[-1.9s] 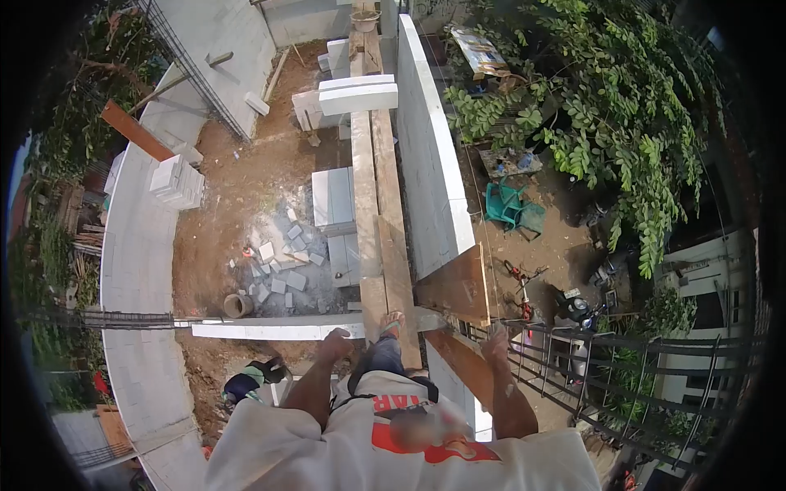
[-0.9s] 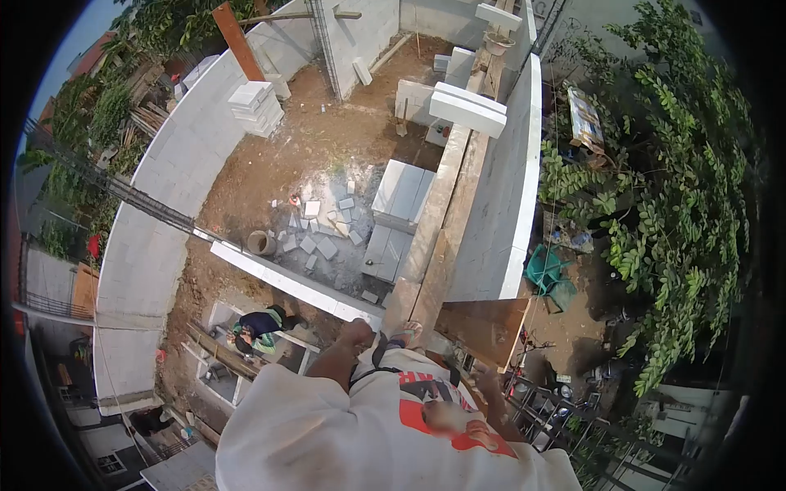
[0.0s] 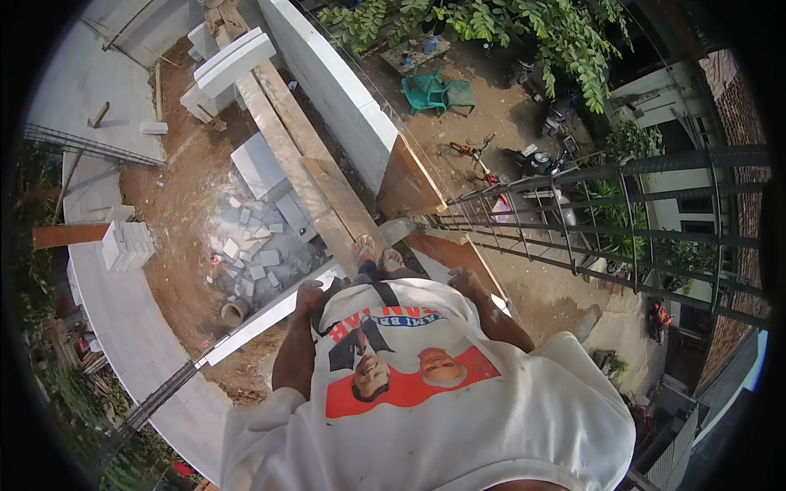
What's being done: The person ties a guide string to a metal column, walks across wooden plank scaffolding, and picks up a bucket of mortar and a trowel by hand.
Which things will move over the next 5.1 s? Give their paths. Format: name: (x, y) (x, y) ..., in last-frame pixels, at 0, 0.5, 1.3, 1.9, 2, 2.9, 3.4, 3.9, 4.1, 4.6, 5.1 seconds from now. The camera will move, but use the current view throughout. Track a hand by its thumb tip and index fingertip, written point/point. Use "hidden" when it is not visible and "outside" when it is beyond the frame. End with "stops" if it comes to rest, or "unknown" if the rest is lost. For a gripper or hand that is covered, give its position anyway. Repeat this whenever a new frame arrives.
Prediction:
left hand: (318, 291)/(320, 284) (329, 282)/(326, 272) (317, 284)/(317, 283) (318, 272)/(316, 268) (318, 269)/(316, 264) (293, 302)/(292, 300) (279, 282)/(278, 273) (240, 218)/(242, 216) (229, 181)/(229, 176) (220, 168)/(221, 167) (204, 83)/(206, 83)
right hand: (448, 285)/(447, 276) (447, 282)/(451, 272) (449, 254)/(448, 243) (447, 280)/(454, 281) (447, 273)/(451, 264) (425, 218)/(437, 201) (424, 219)/(432, 200) (411, 191)/(413, 187) (376, 163)/(377, 160) (316, 94)/(314, 82) (279, 39)/(281, 35)

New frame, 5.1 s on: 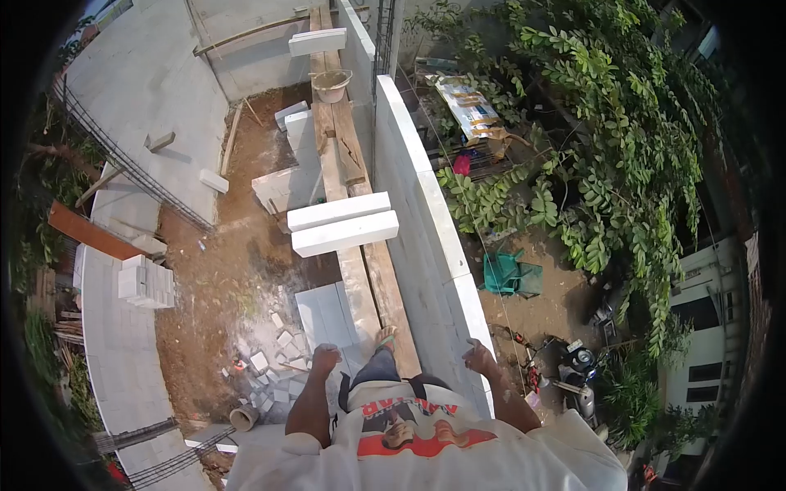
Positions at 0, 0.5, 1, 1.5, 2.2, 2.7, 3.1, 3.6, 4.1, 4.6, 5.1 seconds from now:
wooden-handled trowel: hidden hidden hidden hidden hidden hidden hidden (331, 86) (331, 86) (335, 84) (335, 69)
left hand: (339, 355)/(340, 351) (349, 277)/(349, 276) (307, 240)/(308, 236) (296, 219)/(295, 222) (301, 137)/(301, 138) (284, 94)/(285, 96) (285, 79)/(284, 83) (300, 66)/(299, 71) (318, 76)/(318, 80) (332, 79)/(334, 83) (326, 72)/(328, 75)
right hand: (468, 360)/(468, 344) (458, 349)/(462, 349) (439, 265)/(439, 262) (414, 179)/(410, 177) (391, 140)/(393, 143) (364, 70)/(365, 70) (372, 97)/(371, 99) (349, 61)/(350, 62) (333, 66)/(335, 67) (317, 82)/(317, 83) (329, 57)/(329, 56)

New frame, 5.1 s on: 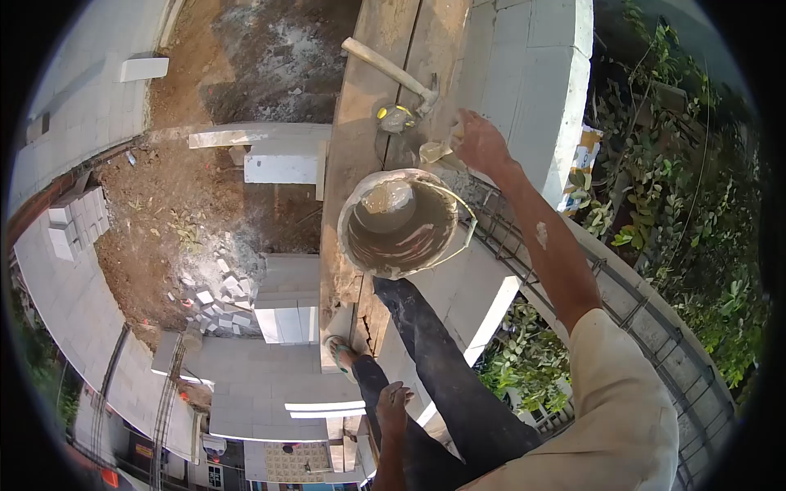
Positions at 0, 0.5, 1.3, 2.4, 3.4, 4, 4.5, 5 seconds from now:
mortar bucket: (397, 223) (397, 223) (397, 223) (255, 338) outside hidden hidden hidden
wooden-handled trowel: (440, 149) (506, 210) (451, 240) hidden hidden hidden hidden (377, 80)
left hand: (401, 391)/(401, 385) (374, 413)/(371, 406) (399, 434)/(392, 414) outside unknown
right hand: (455, 139)/(458, 119) (477, 270)/(477, 263) (459, 385)/(465, 365) unknown

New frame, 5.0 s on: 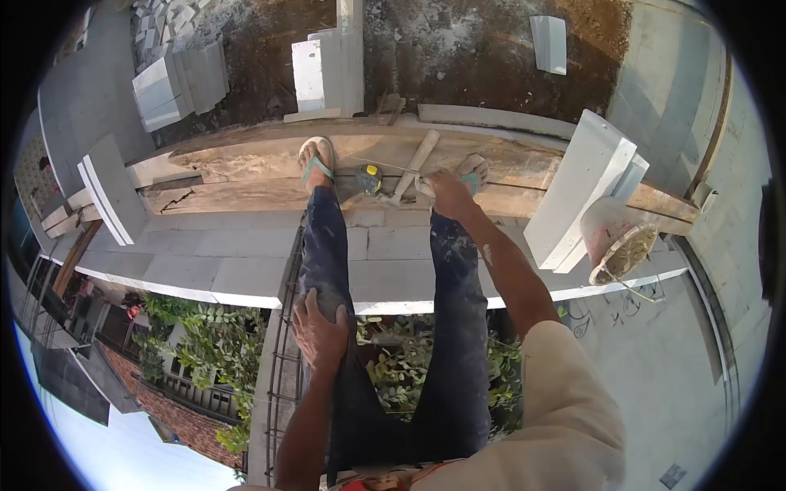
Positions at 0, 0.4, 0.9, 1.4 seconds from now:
wooden-handled trowel: (399, 171) (385, 172) (428, 183) (526, 477)
wooden-handled claw hammer: (415, 166) (415, 172) (418, 222) (412, 359)
left hand: (340, 311)/(312, 291) (328, 306)/(306, 287) (331, 314)/(303, 299) outside/(426, 449)
right hand: (440, 198)/(429, 181) (424, 169)/(415, 158) (457, 231)/(460, 211) (443, 481)/(459, 466)

